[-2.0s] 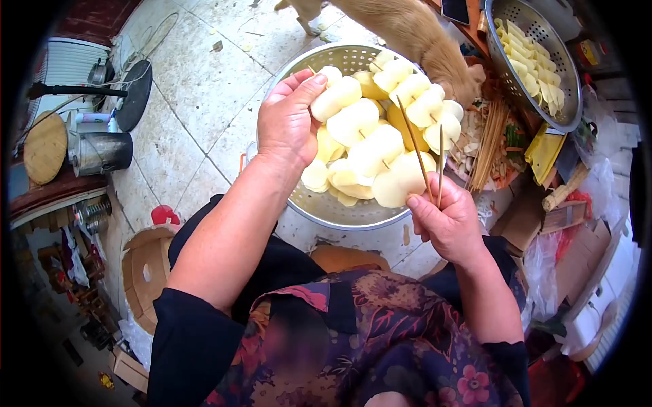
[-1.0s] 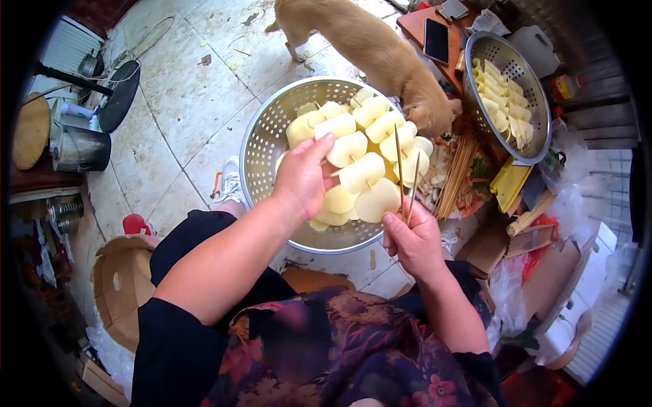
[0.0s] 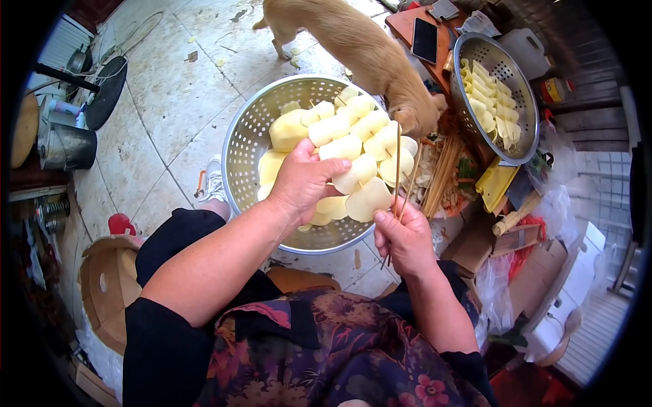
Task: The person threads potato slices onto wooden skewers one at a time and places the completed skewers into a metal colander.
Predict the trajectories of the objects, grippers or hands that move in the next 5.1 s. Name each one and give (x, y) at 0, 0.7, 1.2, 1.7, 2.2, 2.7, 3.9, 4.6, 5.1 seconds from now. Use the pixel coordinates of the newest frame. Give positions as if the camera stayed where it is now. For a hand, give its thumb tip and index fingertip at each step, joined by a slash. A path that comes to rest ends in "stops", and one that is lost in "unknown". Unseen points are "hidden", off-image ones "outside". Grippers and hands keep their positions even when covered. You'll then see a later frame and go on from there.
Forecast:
bunch of potato-slice skewers: (365, 151) (375, 132) (377, 136) (367, 136) (368, 141) (433, 111) (490, 90) (482, 104) (482, 104)
wooden skewer: (397, 171) (428, 157) (427, 145) (405, 114) (398, 142) (495, 138) (494, 165) (476, 140) (380, 170)
wooden skewer: (410, 187) (429, 164) (431, 148) (411, 121) (404, 148) (496, 151) (496, 180) (478, 149) (391, 177)
left hand: (351, 159)/(343, 138) (362, 145)/(351, 142) (374, 133)/(371, 134) (372, 145)/(377, 131) (373, 148)/(390, 135) (446, 111)/(451, 106) (495, 96)/(494, 77) (407, 116)/(399, 94) (325, 200)/(310, 180)
right hand: (378, 211)/(371, 208) (407, 177)/(405, 178) (419, 168)/(425, 167) (404, 144)/(402, 142) (403, 175)/(398, 168) (488, 178)/(484, 171) (499, 202)/(496, 190) (476, 198)/(461, 189) (397, 217)/(384, 209)

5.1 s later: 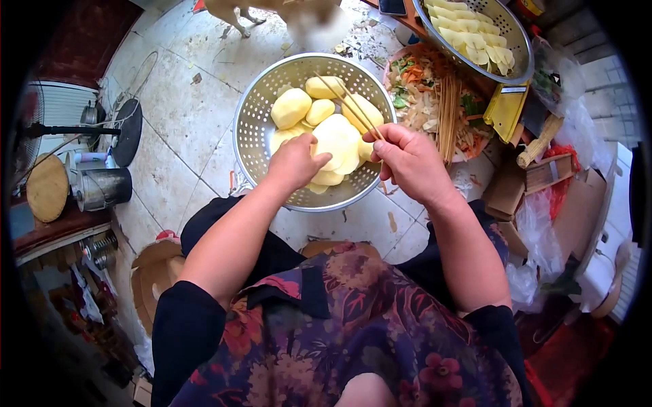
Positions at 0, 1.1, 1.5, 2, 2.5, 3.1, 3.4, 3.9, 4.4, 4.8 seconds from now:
wooden skewer: (349, 108) (318, 130) (320, 133) (321, 139) (318, 126) (313, 108) (335, 99) (331, 99) (303, 122) (305, 124)
wooden skewer: (362, 112) (336, 136) (340, 139) (338, 140) (339, 136) (352, 134) (369, 118) (370, 113) (350, 133) (352, 134)
round potato slice: hidden (281, 97) (282, 100) (294, 112) (318, 122) (332, 130) (357, 129) (357, 128) (342, 152) (343, 152)
left hand: (327, 157)/(311, 144) (272, 95)/(273, 88) (272, 97)/(276, 90) (282, 101)/(285, 98) (306, 111)/(310, 110) (316, 113)/(323, 115) (329, 119)/(328, 121) (333, 148)/(327, 141) (249, 83)/(253, 77) (243, 83)/(244, 77)
right hand: (378, 145)/(367, 144) (343, 156)/(344, 151) (345, 161)/(347, 157) (343, 164)/(346, 160) (340, 154)/(342, 150) (345, 154)/(345, 149) (359, 141)/(355, 138) (363, 137)/(359, 136) (349, 157)/(343, 155) (350, 160)/(345, 155)

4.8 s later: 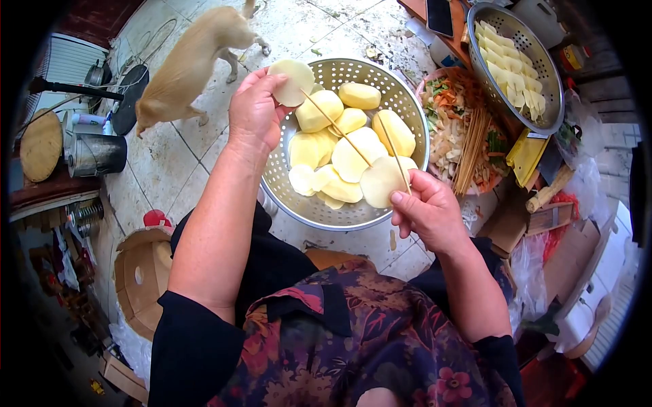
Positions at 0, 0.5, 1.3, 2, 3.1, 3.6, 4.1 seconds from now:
wooden skewer: (348, 141) (348, 142) (374, 126) (380, 127) (355, 141) (353, 142) (360, 142)
wooden skewer: (398, 165) (396, 169) (419, 154) (421, 153) (404, 162) stops
round potato slice: (385, 182) (383, 185) (398, 161) (401, 162) (391, 179) stops
round potato slice: (291, 82) (307, 95) (378, 131) (383, 131) (361, 153) (359, 153) (365, 149)
round potato slice: hidden hidden hidden hidden (305, 86) (315, 99) (346, 120)
left hand: (280, 76)/(281, 68) (293, 82)/(298, 78) (346, 112)/(343, 114) (354, 154)/(349, 147) (295, 79)/(294, 72) (302, 85)/(307, 82) (336, 105)/(341, 107)
right hand: (393, 194)/(385, 185) (391, 195)/(383, 186) (406, 173)/(399, 167) (411, 174)/(401, 169) (399, 189)/(391, 185) (397, 191)/(388, 186) (393, 189)/(385, 183)

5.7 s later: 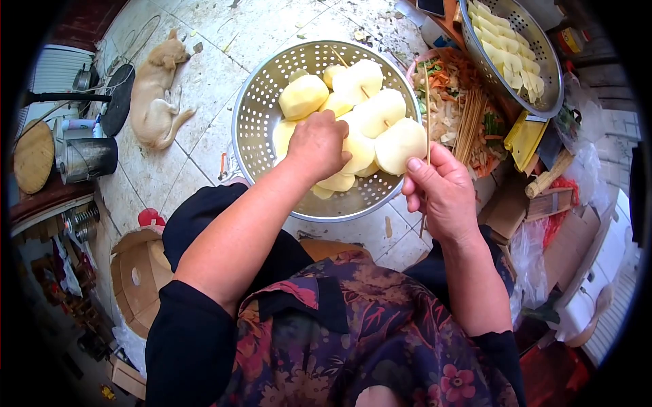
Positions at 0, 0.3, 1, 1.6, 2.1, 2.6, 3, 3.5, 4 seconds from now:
wooden skewer: (377, 110) hidden hidden hidden (382, 107) (382, 106) (364, 120) (352, 123) (347, 126)
wooden skewer: (428, 132) hidden hidden hidden (431, 131) (433, 131) (418, 146) (413, 146) (407, 149)
round potato slice: (400, 146) hidden hidden hidden (404, 143) (405, 143) (394, 160) (388, 162) (384, 165)
round potato slice: (380, 113) hidden hidden hidden (385, 111) (387, 110) (375, 122) (367, 129) (358, 134)
round potato slice: (359, 81) hidden hidden hidden (362, 81) (363, 78) (342, 99) (332, 103) (328, 108)
round potato slice: hidden hidden hidden hidden hidden hidden (314, 94) (295, 76) (284, 70)
left hand: (343, 151)/(340, 137) (343, 148)/(343, 140) (346, 154)/(340, 147) (340, 106)/(339, 99) (345, 143)/(333, 133) (344, 127)/(336, 129) (310, 80)/(312, 76) (292, 80)/(289, 68) (275, 72)/(277, 63)

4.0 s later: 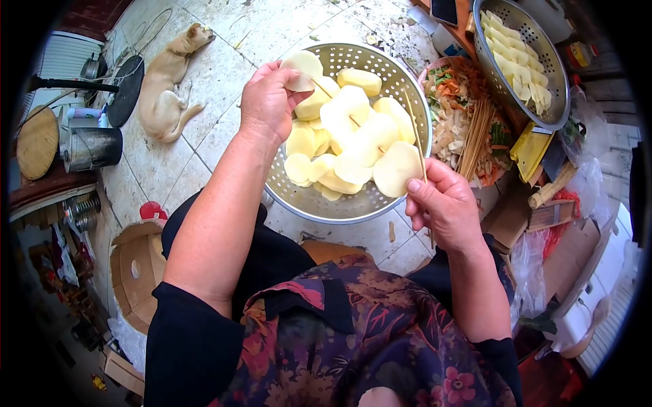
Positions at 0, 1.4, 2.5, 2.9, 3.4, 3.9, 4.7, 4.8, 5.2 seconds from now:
wooden skewer: (364, 129) (358, 138) (363, 137) (362, 127) (351, 106) (353, 101) (345, 113) (343, 114) (337, 120)
wooden skewer: (421, 155) (410, 164) (408, 165) (410, 157) (395, 149) (400, 145) (393, 149) stops
round potato slice: (397, 169) (390, 177) (389, 173) (387, 165) (370, 141) (377, 152) (369, 159) (368, 159) (364, 162)
round potato slice: (374, 137) (365, 146) (365, 142) (366, 132) (353, 110) (363, 116) (352, 124) (350, 124) (344, 127)
round potato slice: (345, 110) (339, 115) (346, 111) (349, 106) (340, 82) (345, 83) (333, 90) (332, 91) (325, 99)
round potato slice: (302, 70) (314, 84) (329, 88) (330, 86) (323, 61) (328, 55) (312, 63) (311, 63) (307, 73)
left hand: (293, 71)/(295, 62) (305, 65)/(310, 64) (341, 93)/(335, 79) (344, 87)/(334, 77) (352, 94)/(359, 84) (360, 103)/(362, 90) (324, 73)/(333, 68) (325, 73)/(334, 69) (298, 60)/(307, 60)
right hand: (412, 180)/(401, 169) (401, 189)/(394, 181) (396, 186)/(388, 177) (396, 178)/(388, 169) (386, 169)/(378, 152) (384, 168)/(376, 161) (377, 173)/(369, 169) stops

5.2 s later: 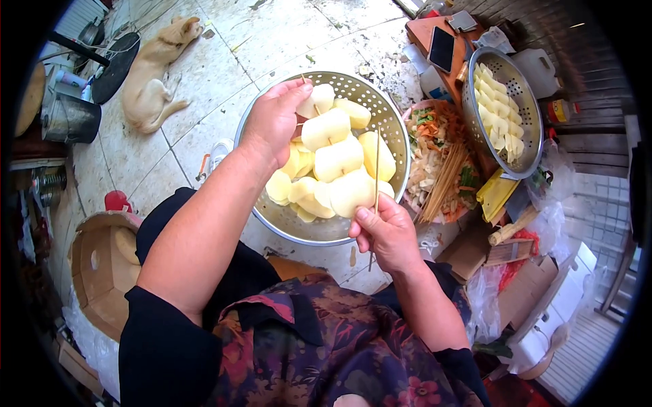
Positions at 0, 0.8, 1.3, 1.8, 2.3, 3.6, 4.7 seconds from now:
wooden skewer: (334, 151) (361, 146) (359, 146) (354, 147) (369, 141) (363, 146) (327, 161)
wooden skewer: (377, 188) (404, 188) (403, 186) (397, 185) (412, 179) (406, 181) (380, 191)
round potato slice: (352, 193) (377, 189) (374, 188) (370, 187) (386, 182) (380, 185) (359, 204)
round potato slice: (339, 159) (363, 155) (361, 154) (357, 157) (371, 149) (365, 154) (335, 172)
round potato slice: (326, 129) (354, 125) (350, 125) (346, 128) (363, 120) (356, 126) (314, 144)
round potato slice: (316, 101) (343, 100) (338, 101) (334, 107) (353, 98) (347, 105) (297, 117)
left hand: (309, 86)/(315, 87) (280, 170)/(278, 167) (274, 175)/(276, 172) (284, 160)/(277, 152) (280, 189)/(281, 183) (286, 203)/(283, 191) (273, 90)/(274, 86)
right hand: (361, 208)/(353, 203) (385, 203)/(375, 197) (383, 202)/(373, 196) (378, 202)/(369, 196) (392, 194)/(384, 189) (388, 198)/(379, 192) (368, 215)/(357, 210)

